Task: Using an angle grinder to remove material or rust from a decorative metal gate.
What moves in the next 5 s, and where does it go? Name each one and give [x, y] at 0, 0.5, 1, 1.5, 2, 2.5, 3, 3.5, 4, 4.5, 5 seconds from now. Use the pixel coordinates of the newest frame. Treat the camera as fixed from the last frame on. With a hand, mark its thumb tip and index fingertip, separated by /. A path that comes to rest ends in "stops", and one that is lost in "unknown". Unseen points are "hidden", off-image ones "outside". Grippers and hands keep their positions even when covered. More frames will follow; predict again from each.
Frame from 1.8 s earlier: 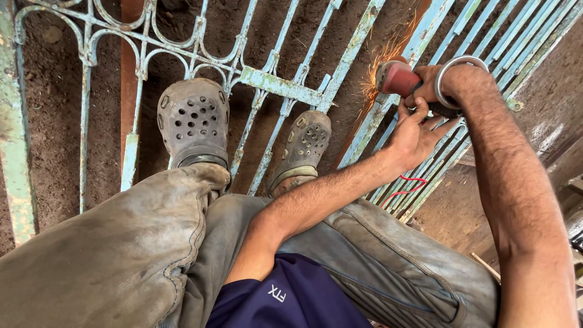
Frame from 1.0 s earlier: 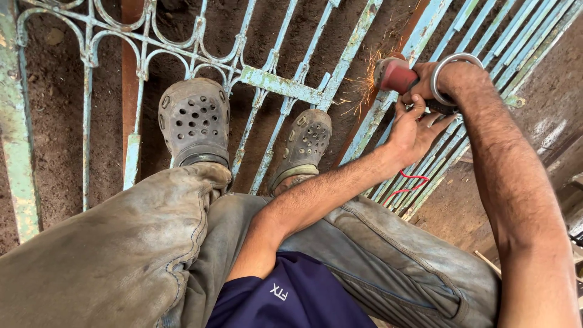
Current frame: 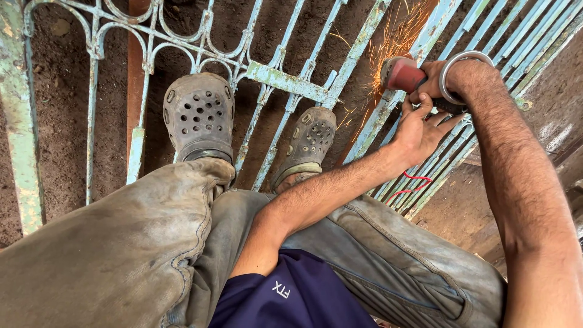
red and black angle grinder: [418, 81] [419, 79] [424, 80] [426, 78] [424, 74] [423, 72] [422, 69] stops
left hand: [429, 95]/[425, 90] [432, 93]/[425, 87] [424, 89]/[431, 85] [433, 88]/[415, 82] [434, 84]/[419, 76] [430, 82]/[417, 74] [430, 79]/[417, 70] stops
right hand: [411, 104]/[426, 75] [414, 103]/[426, 75] [423, 100]/[435, 80] [432, 98]/[433, 73] [430, 95]/[433, 72] [426, 91]/[433, 68] [429, 90]/[429, 62] [428, 89]/[427, 66] [428, 91]/[430, 68] [431, 88]/[430, 66] [424, 91]/[429, 68]

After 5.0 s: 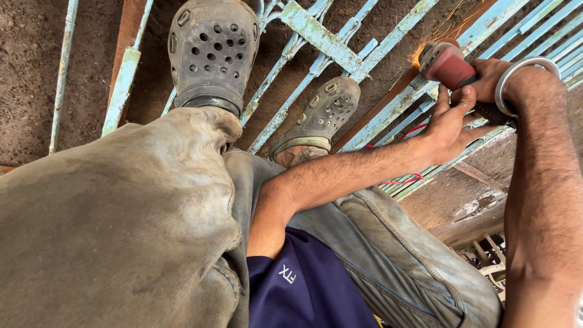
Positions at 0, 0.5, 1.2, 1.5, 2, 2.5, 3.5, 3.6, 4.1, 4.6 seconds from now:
left hand: [472, 89]/[458, 75] [471, 85]/[456, 70] [471, 87]/[457, 74] [470, 87]/[455, 74] [472, 85]/[458, 71] [469, 84]/[455, 71] [481, 87]/[445, 80] stops

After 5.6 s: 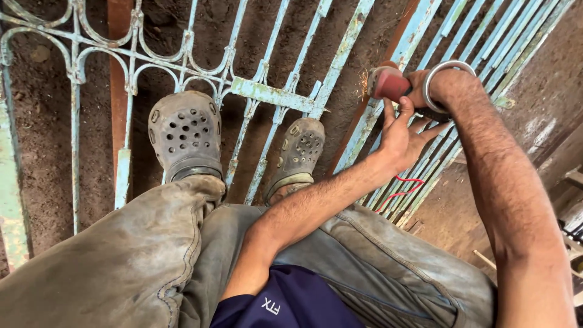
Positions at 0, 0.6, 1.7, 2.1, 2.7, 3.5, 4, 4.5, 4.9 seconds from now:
red and black angle grinder: [403, 89] [407, 70] [414, 70] [414, 73] [414, 62] [418, 68] [411, 73] [442, 85] [433, 105]
left hand: [404, 97]/[390, 93] [407, 82]/[396, 79] [411, 82]/[403, 79] [414, 85]/[404, 82] [413, 75]/[403, 71] [417, 82]/[403, 76] [413, 89]/[402, 76] [457, 94]/[476, 74] [372, 154]/[437, 159]
right hand: [401, 109]/[408, 89] [412, 91]/[424, 77] [426, 109]/[437, 89] [410, 78]/[422, 56] [415, 88]/[425, 64] [416, 91]/[429, 70] [410, 102]/[421, 79] [431, 111]/[438, 93] [429, 133]/[437, 105]

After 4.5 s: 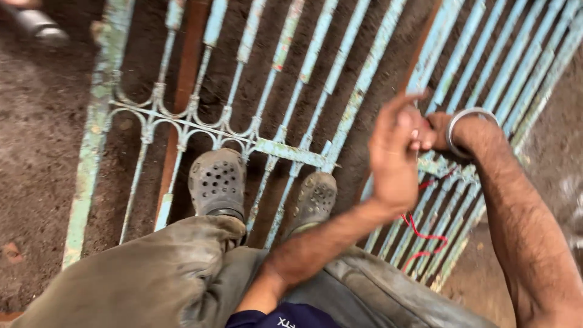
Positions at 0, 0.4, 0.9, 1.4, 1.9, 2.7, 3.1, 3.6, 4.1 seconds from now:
red and black angle grinder: [428, 130] [423, 147] [413, 142] [405, 143] [402, 148] [395, 150] [393, 148] stops
left hand: [403, 116]/[420, 106] [341, 142]/[382, 145] [428, 162]/[415, 150] [422, 167]/[396, 152] [419, 171]/[394, 158] [413, 170]/[389, 158] [410, 168]/[388, 156] stops
right hand: [421, 151]/[428, 138] [422, 169]/[428, 148] [414, 160]/[421, 141] [408, 161]/[415, 145] [404, 165]/[414, 150] [399, 167]/[407, 148] [396, 165]/[404, 148] [396, 164]/[401, 148] [394, 162]/[399, 145]

